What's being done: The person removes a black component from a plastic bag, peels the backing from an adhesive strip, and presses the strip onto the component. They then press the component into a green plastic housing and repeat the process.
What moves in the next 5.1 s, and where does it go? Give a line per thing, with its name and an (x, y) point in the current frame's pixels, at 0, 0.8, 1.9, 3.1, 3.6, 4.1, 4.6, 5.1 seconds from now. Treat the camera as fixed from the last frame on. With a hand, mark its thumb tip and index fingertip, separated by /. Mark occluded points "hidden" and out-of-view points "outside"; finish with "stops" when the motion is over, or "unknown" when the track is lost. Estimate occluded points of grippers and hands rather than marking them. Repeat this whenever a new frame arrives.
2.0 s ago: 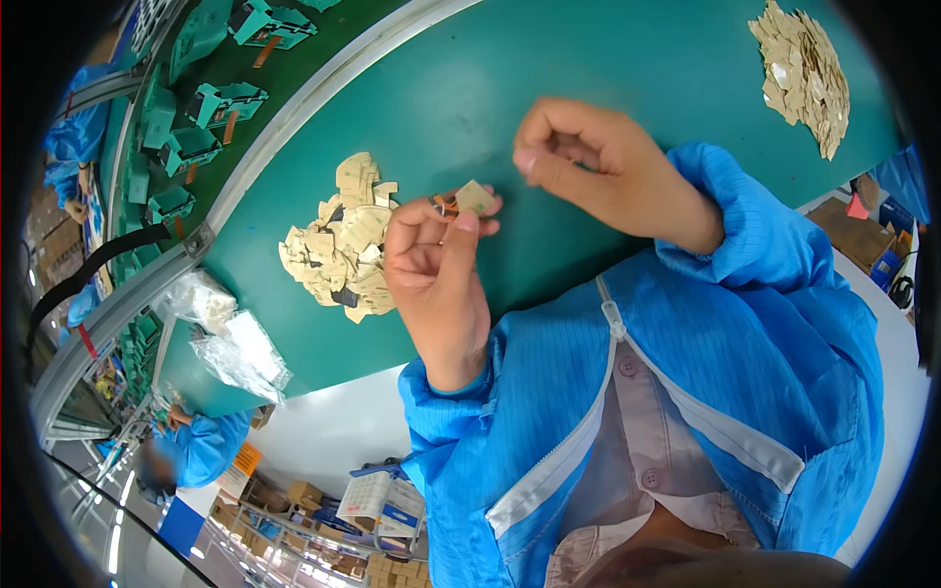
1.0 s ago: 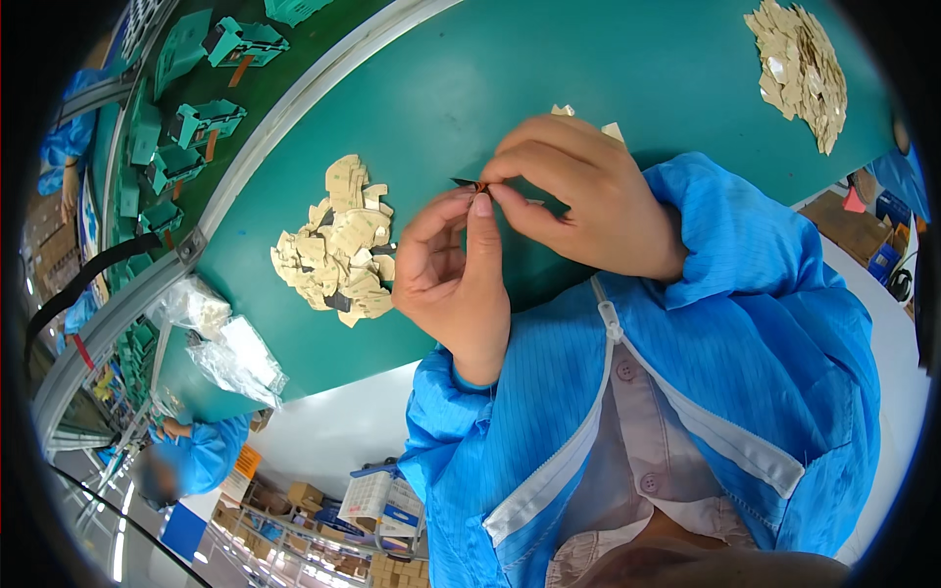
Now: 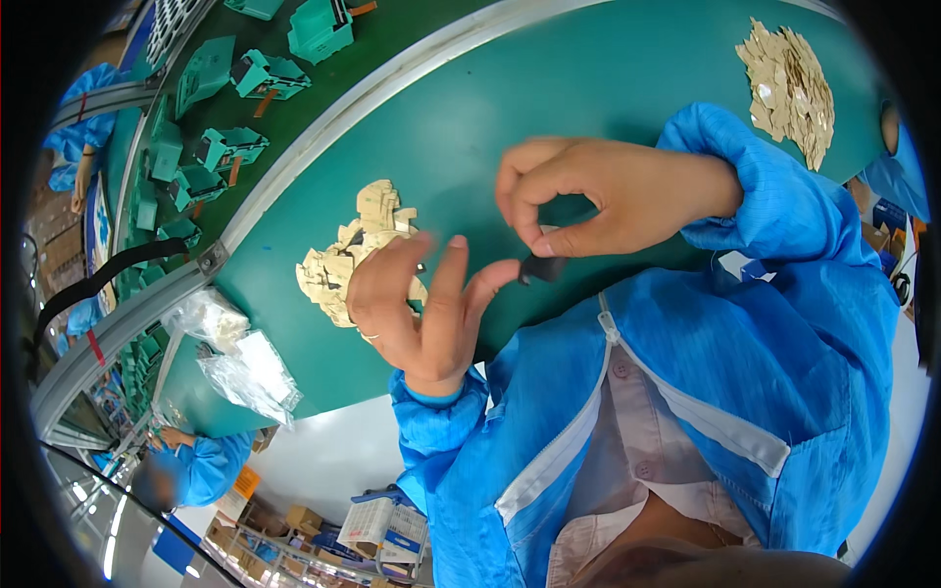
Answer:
black adhesive film piece: (541, 269) (367, 24) (566, 274) (565, 267) (566, 270) (567, 290) (559, 304) (552, 307)
green plastic housing: (319, 29) (419, 152) (516, 284) (520, 286) (522, 288) (534, 304) (525, 313) (526, 310)
left hand: (502, 260)/(459, 243) (453, 257)/(351, 229) (552, 282)/(527, 239) (544, 274)/(522, 239) (544, 279)/(522, 242) (535, 306)/(518, 272) (511, 327)/(496, 281) (519, 321)/(505, 278)
right hand: (552, 259)/(549, 245) (420, 88)/(394, 54) (569, 260)/(580, 248) (563, 253)/(581, 246) (566, 255)/(577, 248) (568, 279)/(576, 272) (571, 283)/(581, 278) unknown

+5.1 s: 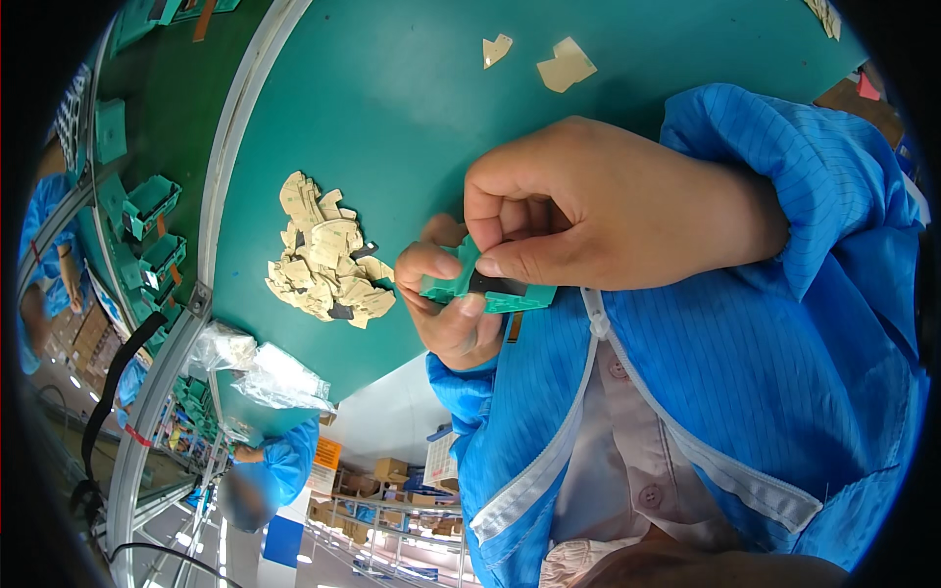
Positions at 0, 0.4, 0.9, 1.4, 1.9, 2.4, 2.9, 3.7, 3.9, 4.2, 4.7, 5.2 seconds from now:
black adhesive film piece: (497, 282) (503, 279) (497, 279) (466, 279) (327, 255) hidden hidden hidden hidden hidden hidden hidden
green plastic housing: (478, 282) (482, 281) (476, 280) (465, 281) (336, 264) (156, 116) (120, 239) stops
black adhesive film piece: hidden hidden hidden hidden hidden hidden hidden (326, 248) (319, 260) (366, 241) (411, 202) (440, 192)
left hand: (461, 309)/(431, 266) (484, 299)/(448, 267) (480, 299)/(442, 270) (444, 317)/(409, 284) (332, 342)/(276, 273) (304, 190)/(277, 189) (280, 188)/(265, 187) (332, 256)/(319, 253) (323, 277)/(306, 268) (371, 246)/(356, 228) (432, 213)/(412, 194) (446, 213)/(440, 194)

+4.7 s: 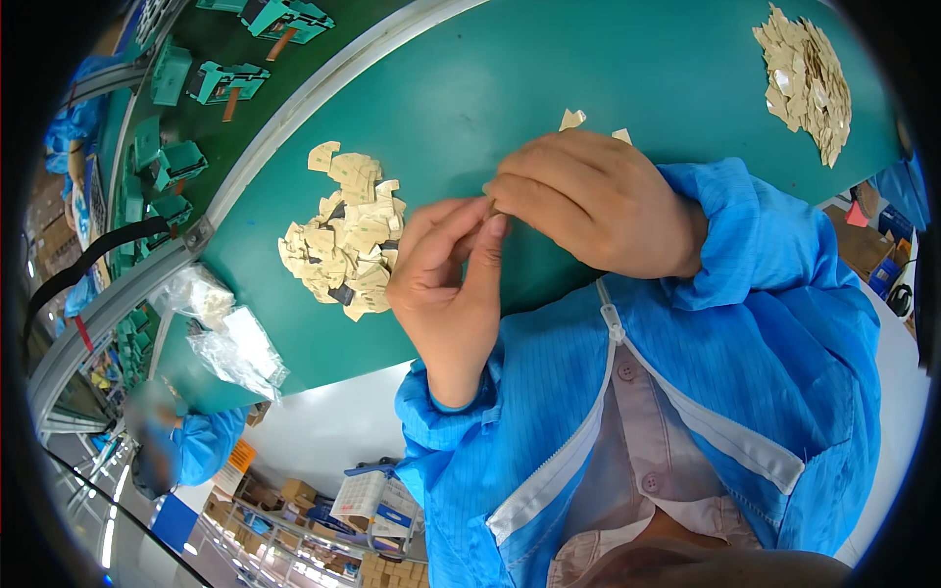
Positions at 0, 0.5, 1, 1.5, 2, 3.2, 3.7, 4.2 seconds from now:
black adhesive film piece: (491, 204) (515, 206) (508, 191) (496, 174) (496, 178) (571, 273) (234, 24) (457, 89)
green plastic housing: hidden hidden hidden hidden outside outside outside (521, 254)
left hand: (500, 222)/(490, 200) (509, 226)/(511, 208) (515, 214)/(499, 186) (481, 197)/(475, 185) (492, 199)/(482, 186) (544, 266)/(508, 223) (465, 216)/(435, 182) (534, 275)/(473, 174)
right hand: (531, 217)/(520, 192) (536, 204)/(535, 191) (534, 202)/(531, 183) (541, 172)/(542, 149) (527, 188)/(523, 170) (585, 269)/(577, 254) (330, 12)/(255, 5) (538, 225)/(480, 105)

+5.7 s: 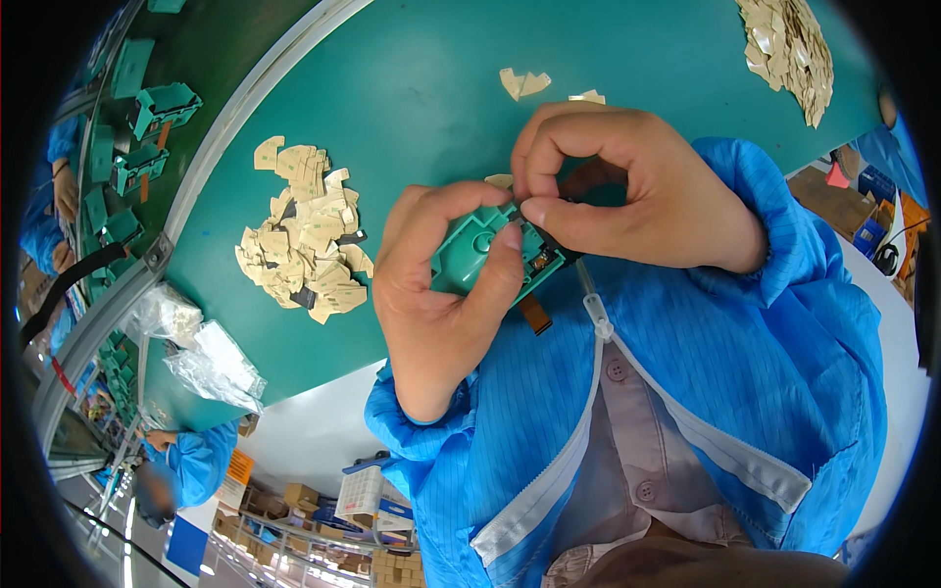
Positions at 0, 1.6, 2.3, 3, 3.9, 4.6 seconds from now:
black adhesive film piece: (541, 232) (521, 280) (514, 275) (515, 277) (469, 275) hidden
green plastic housing: (493, 254) hidden (488, 277) (489, 278) (470, 279) (176, 51)
right hand: (538, 219)/(545, 199) (518, 267)/(532, 259) (526, 262)/(535, 258) (523, 261)/(536, 255) (484, 213)/(483, 233) (168, 62)/(180, 35)

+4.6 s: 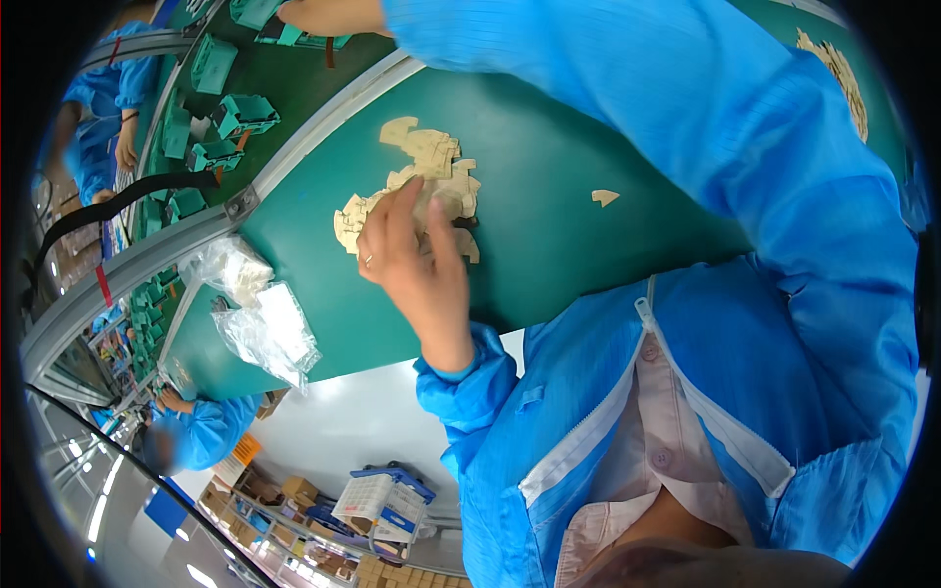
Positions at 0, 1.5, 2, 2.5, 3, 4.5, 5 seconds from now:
green plastic housing: (301, 32) (269, 106) stops
black adhesive film piece: hidden (533, 209) (543, 211) (544, 205) (540, 197) (544, 174) (543, 163)
left hand: (433, 203)/(418, 186) (533, 217)/(520, 197) (550, 229)/(545, 209) (548, 217)/(541, 204) (532, 218)/(521, 200) (532, 194)/(526, 184) (539, 186)/(536, 174)
right hand: (289, 41)/(300, 20) (559, 215)/(555, 195) (566, 213)/(560, 198) (567, 211)/(563, 195) (593, 178)/(600, 161) (578, 181)/(580, 158) (569, 178)/(571, 160)

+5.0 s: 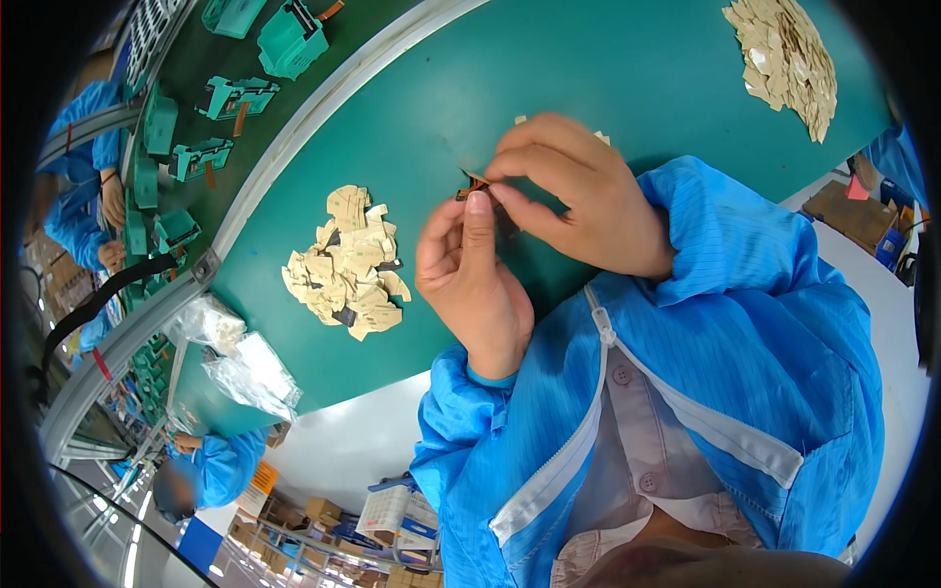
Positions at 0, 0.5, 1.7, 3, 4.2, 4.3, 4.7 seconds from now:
black adhesive film piece: (473, 184) (469, 187) (384, 134) (584, 225) (562, 238) (560, 238) (541, 257)
green plastic housing: (291, 40) (291, 40) (291, 40) (509, 263) (505, 261) (504, 261) (494, 278)
left hand: (472, 210)/(468, 196) (474, 211)/(468, 196) (430, 232)/(390, 219) (510, 251)/(496, 209) (538, 245)/(511, 209) (537, 246)/(511, 208) (512, 269)/(485, 227)
right hand: (506, 195)/(503, 176) (509, 196)/(499, 183) (390, 112)/(374, 109) (581, 218)/(586, 199) (561, 233)/(572, 214) (560, 231)/(570, 211) (544, 244)/(550, 244)

